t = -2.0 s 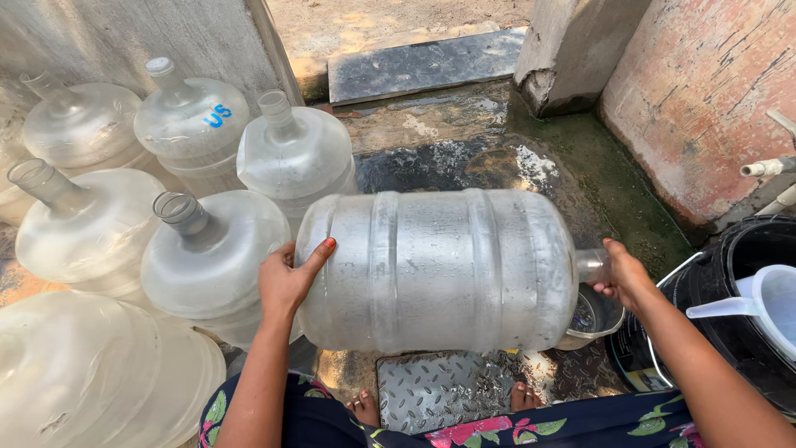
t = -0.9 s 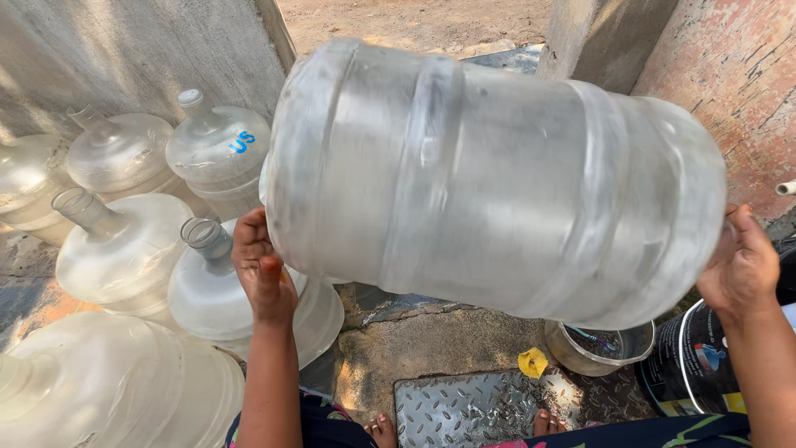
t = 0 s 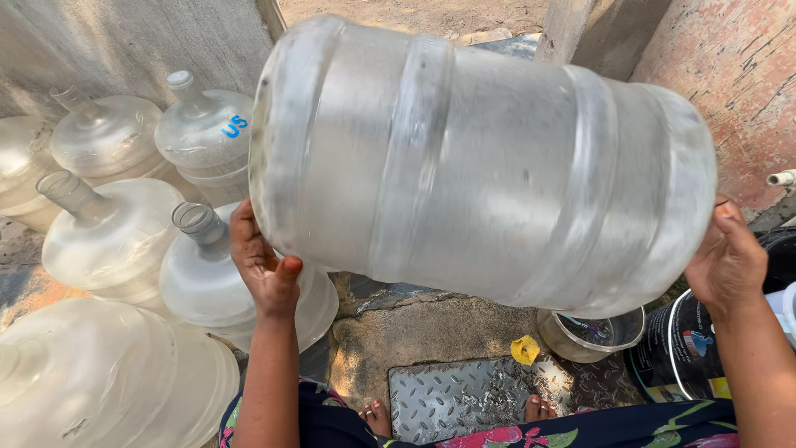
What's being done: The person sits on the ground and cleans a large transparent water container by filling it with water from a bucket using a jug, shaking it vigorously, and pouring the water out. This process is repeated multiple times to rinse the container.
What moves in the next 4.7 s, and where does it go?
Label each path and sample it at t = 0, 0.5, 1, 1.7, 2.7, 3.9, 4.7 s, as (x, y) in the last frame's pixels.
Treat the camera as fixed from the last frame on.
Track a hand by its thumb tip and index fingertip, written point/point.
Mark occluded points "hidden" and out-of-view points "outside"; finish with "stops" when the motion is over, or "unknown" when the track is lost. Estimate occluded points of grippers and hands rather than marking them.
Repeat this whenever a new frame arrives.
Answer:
large transparent water container: (479, 172) (447, 278) (472, 167) (472, 260) (483, 231) (518, 173) (470, 240)
left hand: (292, 264)/(261, 197) (347, 234)/(307, 236) (258, 292)/(227, 214) (347, 246)/(327, 240) (327, 264)/(312, 228) (321, 323)/(275, 234) (331, 266)/(313, 228)
right hand: (716, 213)/(691, 215) (607, 259)/(595, 282) (735, 219)/(699, 194) (669, 227)/(652, 239) (728, 207)/(701, 217) (777, 225)/(743, 196) (693, 223)/(666, 231)

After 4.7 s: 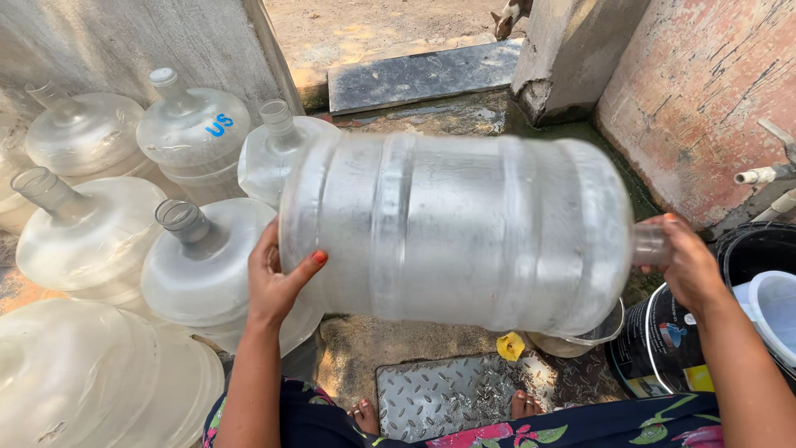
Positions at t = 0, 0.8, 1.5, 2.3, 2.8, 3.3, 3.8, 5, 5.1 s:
large transparent water container: (458, 231) (451, 295) (476, 203) (495, 162) (444, 294) (472, 151) (446, 230) (440, 299) (439, 291)
left hand: (319, 254)/(301, 218) (351, 252)/(313, 259) (333, 266)/(301, 215) (310, 257)/(267, 179) (350, 238)/(315, 253) (281, 279)/(218, 198) (337, 222)/(307, 216) (339, 246)/(310, 262) (333, 242)/(303, 255)
right hand: (670, 219)/(645, 227) (605, 250)/(597, 277) (672, 222)/(647, 207) (720, 196)/(694, 180) (603, 250)/(589, 295) (738, 194)/(688, 184) (617, 241)/(604, 255) (595, 257)/(593, 288) (603, 248)/(599, 275)

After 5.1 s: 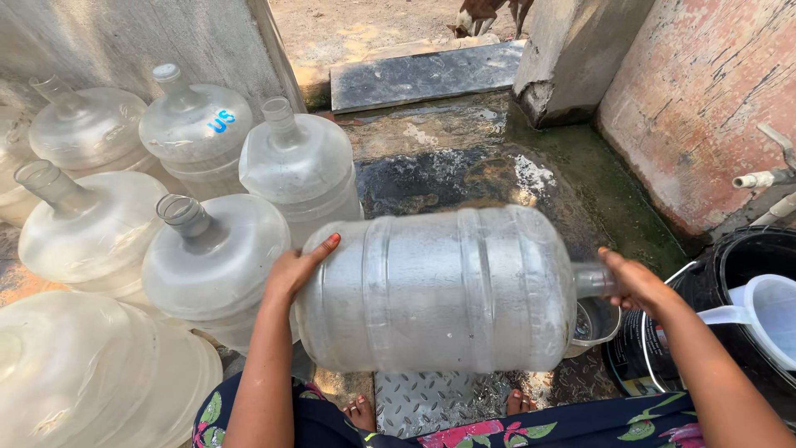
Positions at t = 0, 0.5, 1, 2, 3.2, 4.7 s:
large transparent water container: (439, 291) (505, 190) (462, 298) (465, 281) (461, 292) (460, 234)
left hand: (336, 241)/(305, 254) (307, 307)/(270, 208) (356, 252)/(330, 269) (363, 250)/(329, 262) (363, 252)/(333, 271) (318, 231)/(312, 223)
right hand: (603, 251)/(598, 279) (747, 207)/(704, 193) (618, 248)/(617, 280) (622, 249)/(618, 265) (615, 261)/(616, 282) (672, 207)/(651, 211)

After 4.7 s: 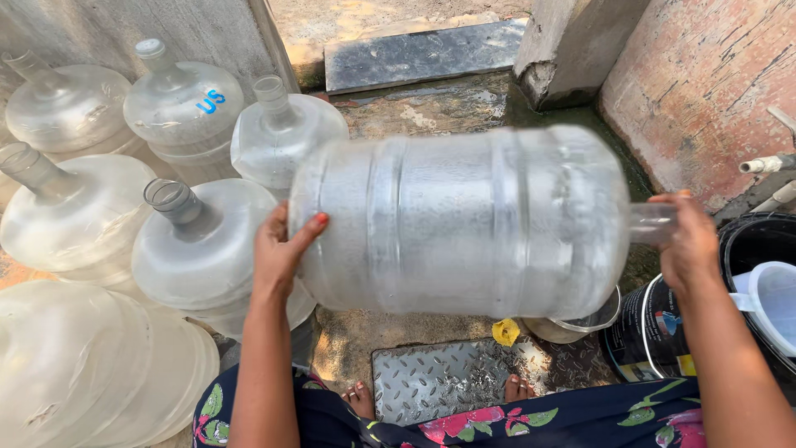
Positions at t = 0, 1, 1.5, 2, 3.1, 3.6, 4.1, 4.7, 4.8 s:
large transparent water container: (463, 223) (463, 201) (449, 164) (452, 209) (487, 117) (545, 243) (516, 126) (609, 99) (582, 98)
left hand: (315, 220)/(310, 212) (307, 239)/(281, 189) (298, 268)/(249, 194) (301, 226)/(288, 205) (309, 194)/(249, 130) (683, 333)/(606, 172) outside (553, 248)/(536, 211) (571, 242)/(560, 211)
right hand: (683, 195)/(660, 198) (715, 190)/(680, 202) (674, 195)/(637, 198) (676, 195)/(648, 203) (717, 189)/(677, 182) (578, 181)/(556, 171) (555, 191)/(538, 179) (590, 224)/(578, 210) (596, 232)/(584, 218)

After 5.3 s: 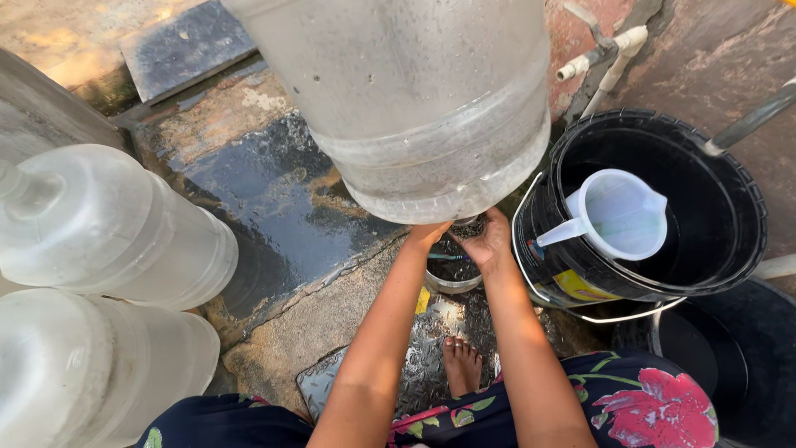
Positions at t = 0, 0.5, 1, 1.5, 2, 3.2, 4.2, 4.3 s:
large transparent water container: (413, 87) (477, 51) (510, 33) (471, 64) (395, 50) (499, 57) outside (458, 1)
left hand: (462, 203)/(453, 181) (474, 175)/(456, 145) (483, 185)/(465, 159) (480, 197)/(464, 173) (474, 198)/(454, 174) (488, 205)/(471, 186) (485, 193)/(469, 168) (486, 199)/(471, 173)
right hand: (483, 205)/(467, 200) (497, 188)/(471, 177) (507, 182)/(485, 169) (495, 185)/(479, 175) (472, 209)/(467, 206) (477, 194)/(467, 183) (474, 188)/(461, 180) (470, 184)/(457, 175)

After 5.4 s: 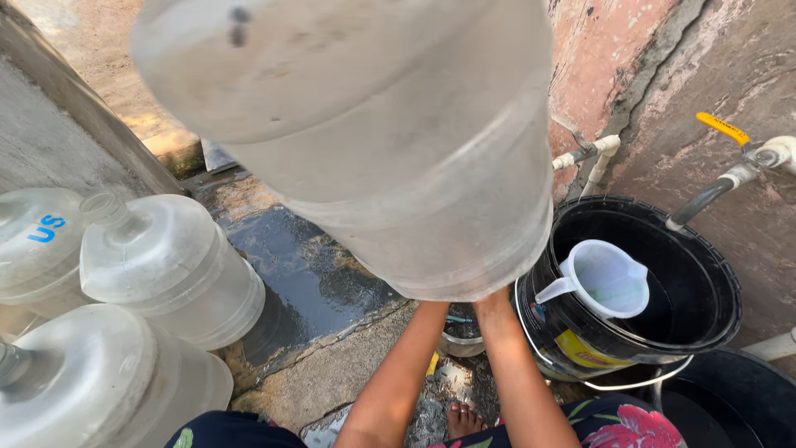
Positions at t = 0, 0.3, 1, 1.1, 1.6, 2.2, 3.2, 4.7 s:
large transparent water container: (379, 131) (243, 169) (349, 287) (353, 289) (355, 302) (366, 302) stops
white plastic jug: (606, 280) (606, 280) (606, 280) (606, 280) (604, 282) (640, 290) (553, 207) (397, 202)
left hand: (468, 246)/(452, 229) (473, 217)/(464, 204) (334, 236)/(387, 219) (334, 240)/(388, 223) (327, 254)/(379, 248) (318, 262)/(311, 258) (371, 290)/(331, 259) (360, 289)/(334, 259)
right hand: (484, 234)/(474, 225) (501, 239)/(490, 238) (477, 253)/(478, 253) (451, 273)/(459, 277) (528, 283)/(577, 263) (599, 296)/(603, 283) (529, 233)/(559, 226) (386, 253)/(403, 227)

